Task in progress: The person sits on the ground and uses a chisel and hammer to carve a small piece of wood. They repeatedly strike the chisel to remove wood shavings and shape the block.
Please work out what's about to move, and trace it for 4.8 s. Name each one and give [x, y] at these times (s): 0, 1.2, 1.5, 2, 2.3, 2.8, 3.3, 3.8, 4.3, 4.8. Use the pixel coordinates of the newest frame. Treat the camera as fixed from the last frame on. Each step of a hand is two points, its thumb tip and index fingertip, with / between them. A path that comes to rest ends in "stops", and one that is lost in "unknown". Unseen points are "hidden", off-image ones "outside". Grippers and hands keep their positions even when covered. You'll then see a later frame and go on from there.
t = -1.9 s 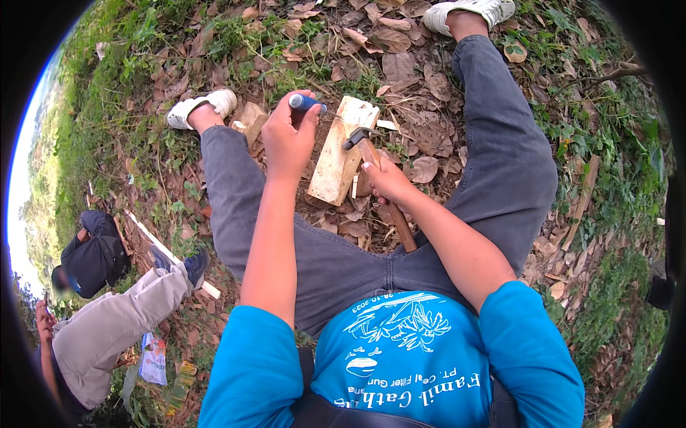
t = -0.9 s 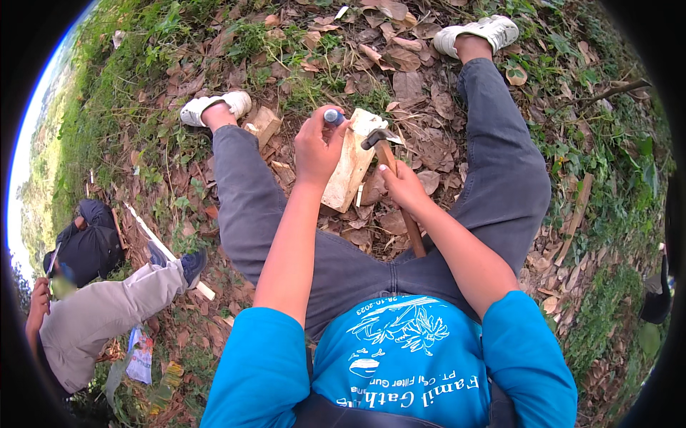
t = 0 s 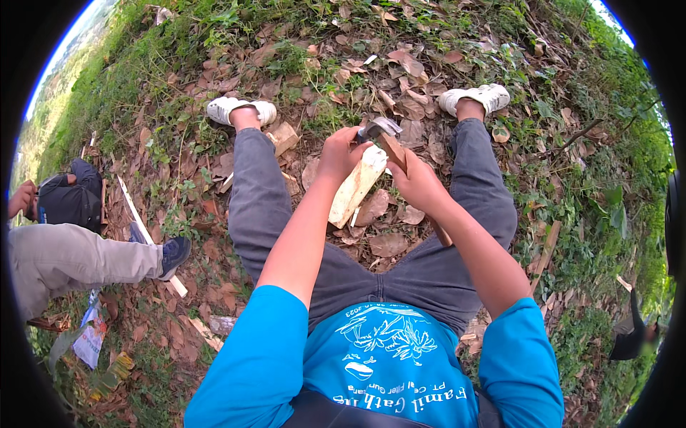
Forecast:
blue-handled chisel: [360, 137] [331, 185] [328, 186] [346, 140] [347, 137] [353, 134] [356, 125] [353, 126] [355, 126] hidden
claw hammer with wooden handle: [405, 166] [376, 206] [376, 207] [376, 207] [375, 207] [375, 207] [442, 94] [395, 76] [394, 87] [381, 212]
left hand: [372, 144]/[363, 132] [327, 199]/[318, 194] [320, 197]/[309, 187] [352, 140]/[347, 132] [354, 136]/[348, 130] [360, 134]/[355, 129] [364, 129]/[355, 125] [363, 131]/[351, 130] [367, 132]/[355, 131] [348, 140]/[348, 131]
right hand: [395, 155]/[397, 151] [368, 198]/[367, 203] [367, 199]/[366, 201] [366, 198]/[365, 201] [366, 198]/[365, 202] [366, 197]/[363, 203] [427, 85]/[422, 85] [376, 83]/[385, 72] [377, 105]/[388, 97] [371, 201]/[375, 202]

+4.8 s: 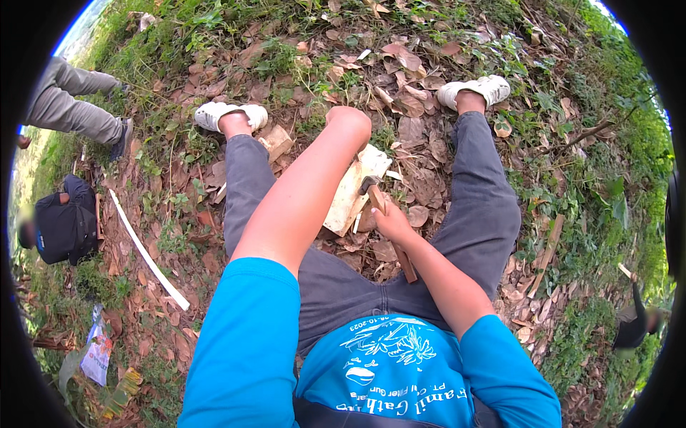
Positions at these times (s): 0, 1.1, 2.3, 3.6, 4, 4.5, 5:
blue-handled chisel: hidden [329, 187] [353, 189] [388, 189] [394, 194] [392, 177] [392, 192]
claw hammer with wooden handle: [385, 216] [386, 223] [383, 220] [399, 234] stops
left hand: [348, 144]/[347, 133] [326, 189]/[315, 203] [352, 200]/[342, 199] [365, 186]/[344, 172] [366, 201]/[339, 186] stops
right hand: [374, 205]/[378, 205] [373, 213]/[375, 216] [373, 209]/[369, 208] [389, 203]/[392, 194] [396, 209]/[400, 200] [394, 189]/[394, 176] [394, 201]/[398, 191]

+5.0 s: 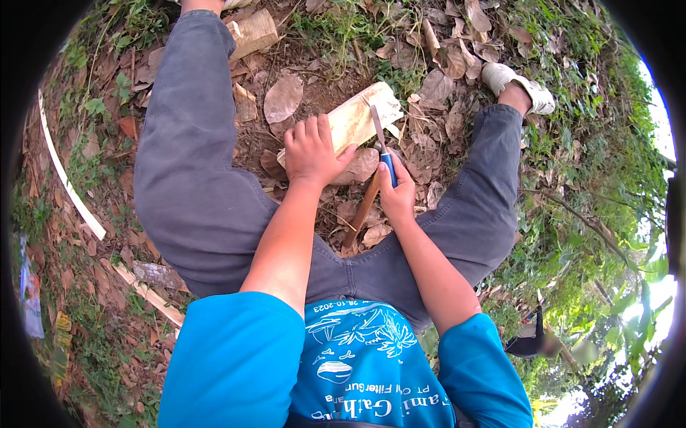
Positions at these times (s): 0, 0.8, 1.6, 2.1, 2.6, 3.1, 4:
blue-handled chisel: [384, 149] [386, 146] [388, 143] [376, 146] [384, 136] [375, 143] [367, 140]
right hand: [383, 163]/[389, 149] [386, 159]/[389, 146] [388, 156]/[387, 147] [374, 157]/[368, 169] [381, 150]/[380, 137] [374, 151]/[373, 174] [361, 142]/[357, 156]

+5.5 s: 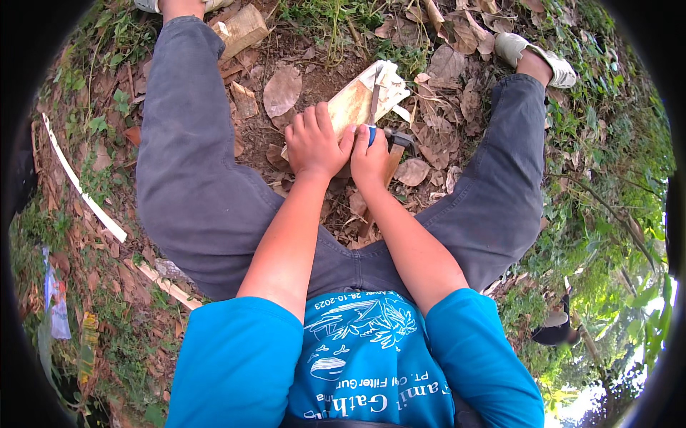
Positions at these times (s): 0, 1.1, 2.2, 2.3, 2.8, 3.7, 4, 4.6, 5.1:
blue-handled chisel: [372, 119] [394, 127] [402, 106] [405, 105] [415, 80] [424, 102] [432, 114] [424, 112] [425, 51]
right hand: [363, 126]/[365, 135] [387, 136]/[383, 147] [411, 110]/[405, 106] [417, 109]/[408, 105] [426, 86]/[418, 72] [441, 116]/[437, 102] [443, 132]/[442, 117] [429, 126]/[432, 114] [426, 64]/[428, 59]

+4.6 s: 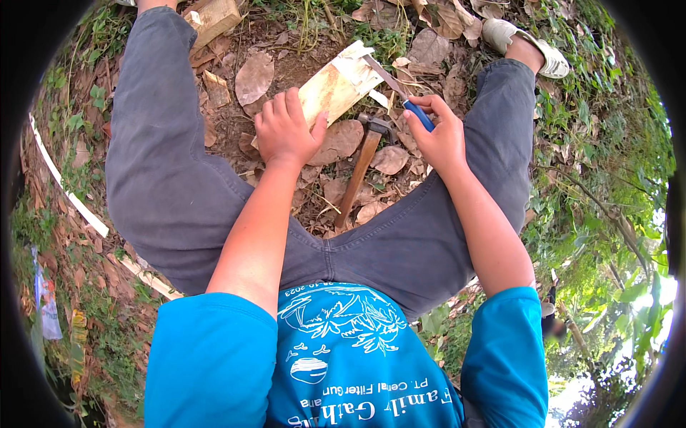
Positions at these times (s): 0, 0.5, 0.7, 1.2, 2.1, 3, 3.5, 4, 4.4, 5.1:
blue-handled chisel: [403, 97] [404, 33] [415, 93] [402, 102] [397, 89] [454, 160] [430, 145] [361, 85] [340, 99] [334, 98]
pale wood block being carved: [325, 94] [325, 94] [325, 94] [325, 94] [325, 94] [326, 104] [317, 133] [306, 161] [326, 153] [326, 153]
left hand: [321, 113]/[293, 89] [322, 114]/[294, 90] [321, 116]/[293, 91] [322, 114]/[294, 90] [324, 115]/[292, 90] [317, 132]/[307, 91] [340, 132]/[340, 77] [355, 101]/[361, 79] [358, 112]/[371, 78] [351, 105]/[349, 93]
right hand: [408, 112]/[412, 100] [404, 47]/[408, 42] [416, 107]/[423, 96] [404, 117]/[411, 106] [400, 107]/[403, 90] [459, 182]/[470, 169] [416, 151]/[433, 125] [360, 113]/[362, 73] [392, 104]/[402, 73] [358, 119]/[357, 115]

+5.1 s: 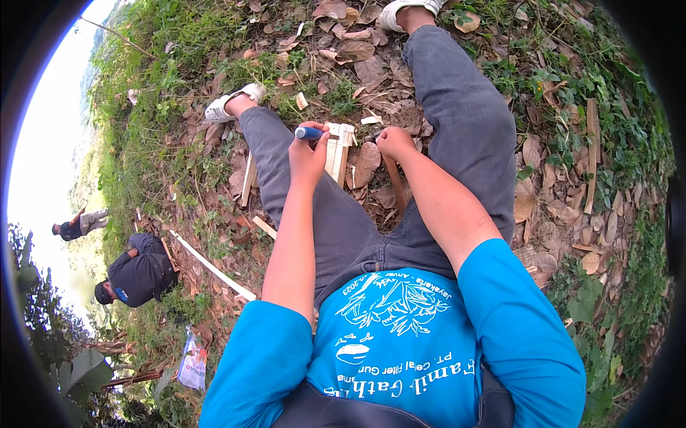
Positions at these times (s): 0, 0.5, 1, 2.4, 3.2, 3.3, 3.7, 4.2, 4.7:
blue-handled chisel: [315, 135] [314, 143] [319, 136] [335, 120] [335, 125] [340, 129] [330, 133] stops
claw hammer with wooden handle: [392, 169] [400, 169] [400, 157] [379, 151] [341, 152] [333, 147] [335, 135] [312, 157] [359, 128]
left hand: [327, 133]/[321, 128] [326, 140]/[320, 136] [334, 139]/[328, 133] [345, 129]/[338, 124] [349, 133]/[341, 127] [350, 136]/[342, 131] [343, 136]/[336, 132] [341, 136]/[333, 132] [329, 141]/[326, 130]
right hand: [378, 143]/[379, 142] [392, 163]/[404, 151] [390, 158]/[406, 150] [369, 157]/[365, 137] [338, 154]/[335, 134] [332, 155]/[330, 134] [331, 142]/[331, 122] [306, 166]/[296, 133] [341, 126]/[340, 114]

